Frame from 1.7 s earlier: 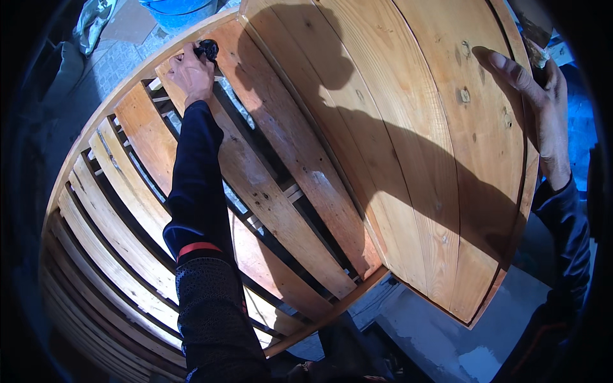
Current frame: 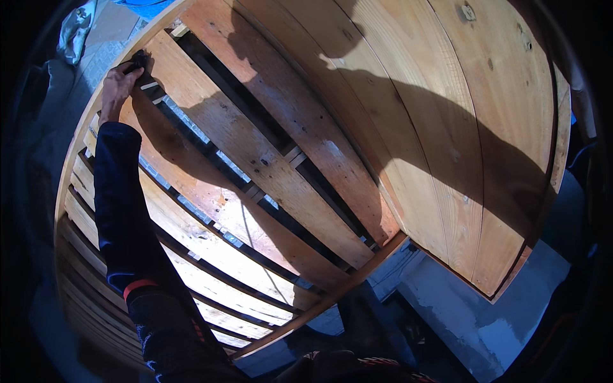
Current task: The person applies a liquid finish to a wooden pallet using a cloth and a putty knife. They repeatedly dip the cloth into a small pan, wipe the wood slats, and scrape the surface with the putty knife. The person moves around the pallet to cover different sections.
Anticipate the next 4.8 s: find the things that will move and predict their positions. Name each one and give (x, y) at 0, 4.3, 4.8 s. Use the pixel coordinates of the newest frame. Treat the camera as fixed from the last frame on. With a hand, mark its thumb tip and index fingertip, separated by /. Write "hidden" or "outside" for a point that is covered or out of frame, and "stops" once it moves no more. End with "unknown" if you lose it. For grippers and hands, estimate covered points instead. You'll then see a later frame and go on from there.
black cloth: (140, 61) (274, 239) (258, 219)
left hand: (140, 63)/(132, 60) (287, 256)/(288, 248) (278, 236)/(276, 228)

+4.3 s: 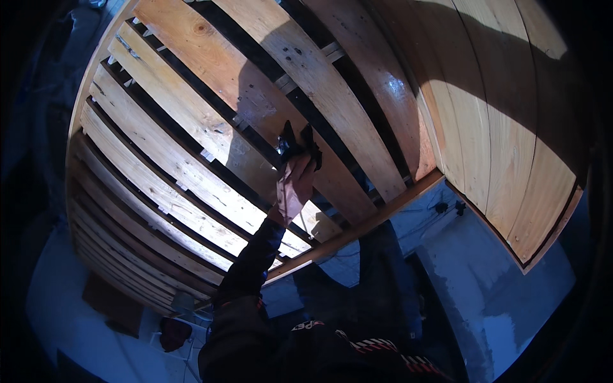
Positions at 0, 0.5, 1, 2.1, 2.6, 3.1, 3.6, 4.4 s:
black cloth: (299, 146) (284, 122) (363, 201) (120, 37) (162, 24) (108, 40) (147, 67) (120, 57)
left hand: (311, 167)/(313, 157) (304, 146)/(303, 135) (363, 223)/(364, 217) (130, 39)/(122, 37) (171, 38)/(169, 26) (118, 41)/(108, 32) (152, 75)/(150, 67) (117, 50)/(111, 47)

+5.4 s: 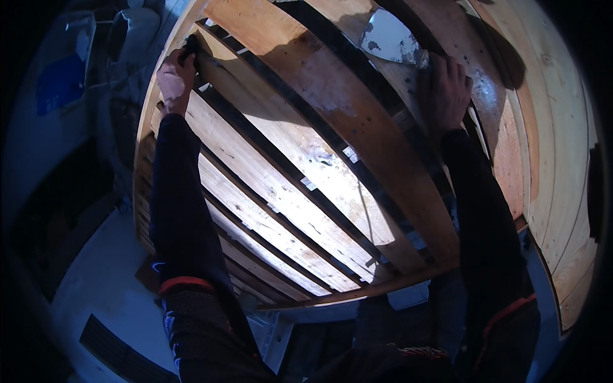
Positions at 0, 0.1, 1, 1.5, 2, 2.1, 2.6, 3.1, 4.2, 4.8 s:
black cloth: (190, 47) (182, 43) (174, 57) (200, 42) (189, 45) (185, 41) (186, 49) (224, 54) (362, 192) (402, 246)
metal putty knife: (397, 43) (397, 42) (397, 43) (399, 44) (396, 45) (395, 43) (395, 43) (396, 44) (421, 56) (507, 255)
left hand: (191, 55)/(183, 47) (186, 46)/(175, 48) (176, 51)/(172, 66) (210, 44)/(190, 44) (191, 42)/(178, 44) (189, 39)/(176, 40) (189, 52)/(181, 51) (228, 61)/(216, 58) (379, 213)/(381, 206) (411, 259)/(414, 255)
right hand: (422, 70)/(431, 54) (422, 71)/(430, 54) (422, 71)/(429, 54) (422, 72)/(431, 55) (422, 73)/(429, 55) (422, 73)/(429, 56) (422, 74)/(429, 55) (421, 71)/(429, 54) (425, 61)/(432, 45) (498, 264)/(498, 264)

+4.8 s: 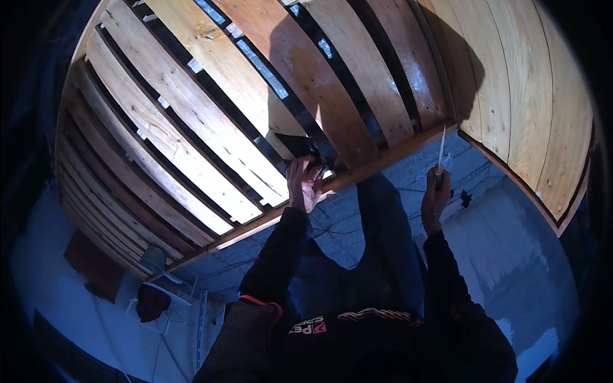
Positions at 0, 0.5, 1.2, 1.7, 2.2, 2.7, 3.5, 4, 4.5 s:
black cloth: (305, 153) (299, 151) (350, 161) (369, 142) (380, 139) (372, 150) (303, 149) (266, 113) (309, 177)
metal putty knife: (441, 158) (542, 249) hidden hidden hidden hidden hidden hidden (590, 181)
left hand: (319, 171)/(321, 163) (295, 148)/(291, 148) (350, 170)/(346, 162) (365, 153)/(360, 142) (410, 137)/(411, 127) (373, 161)/(372, 157) (295, 155)/(295, 148) (270, 129)/(264, 124) (311, 186)/(309, 171)
right hand: (431, 169)/(431, 172) (530, 235)/(534, 227) (588, 191)/(592, 180) (587, 193)/(589, 181) (589, 197)/(590, 182) unknown

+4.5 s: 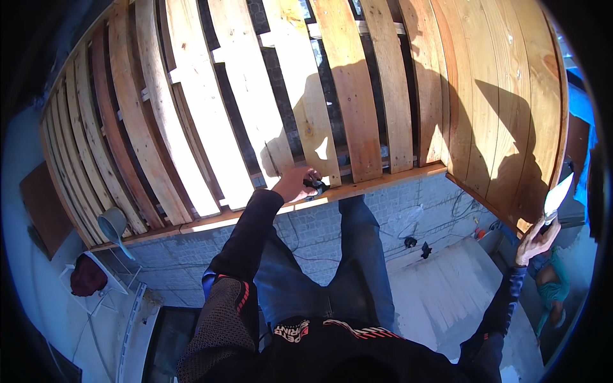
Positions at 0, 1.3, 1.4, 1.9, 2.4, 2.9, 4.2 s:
black cloth: (313, 182) (268, 55) (267, 56) (300, 29) (294, 30) (351, 19) (418, 167)
metal putty knife: (554, 203) (342, 68) (343, 68) (418, 187) (418, 212) (414, 240) (397, 264)
left hand: (312, 191)/(314, 177) (262, 65)/(269, 55) (261, 60)/(266, 50) (298, 24)/(291, 16) (296, 44)/(292, 32) (346, 27)/(344, 14) (415, 175)/(413, 173)
right hand: (544, 214)/(550, 209) (346, 90)/(360, 81) (346, 89)/(361, 81) (407, 197)/(402, 198) (408, 224)/(403, 223) (406, 255)/(405, 256) (387, 276)/(387, 283)

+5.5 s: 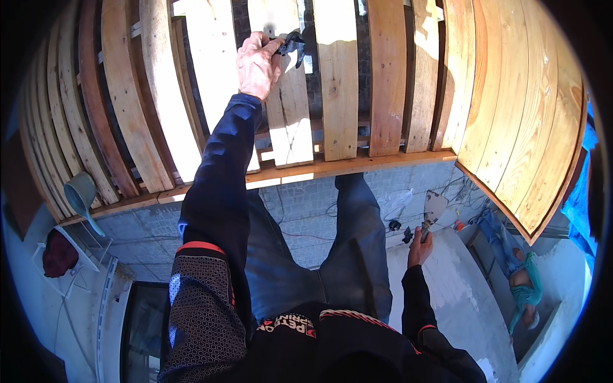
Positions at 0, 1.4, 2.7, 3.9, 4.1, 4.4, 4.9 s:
black cloth: (290, 45) (242, 159) (96, 175) (256, 124) (241, 77) outside hidden
metal putty knife: (432, 211) (415, 259) (324, 252) outside outside outside outside
left hand: (277, 61)/(283, 47) (225, 156)/(232, 149) (98, 180)/(95, 171) (237, 132)/(250, 125) (219, 78)/(237, 71) outside unknown
right hand: (419, 229)/(418, 237) (397, 274)/(395, 283) (305, 263)/(302, 273) outside outside outside outside

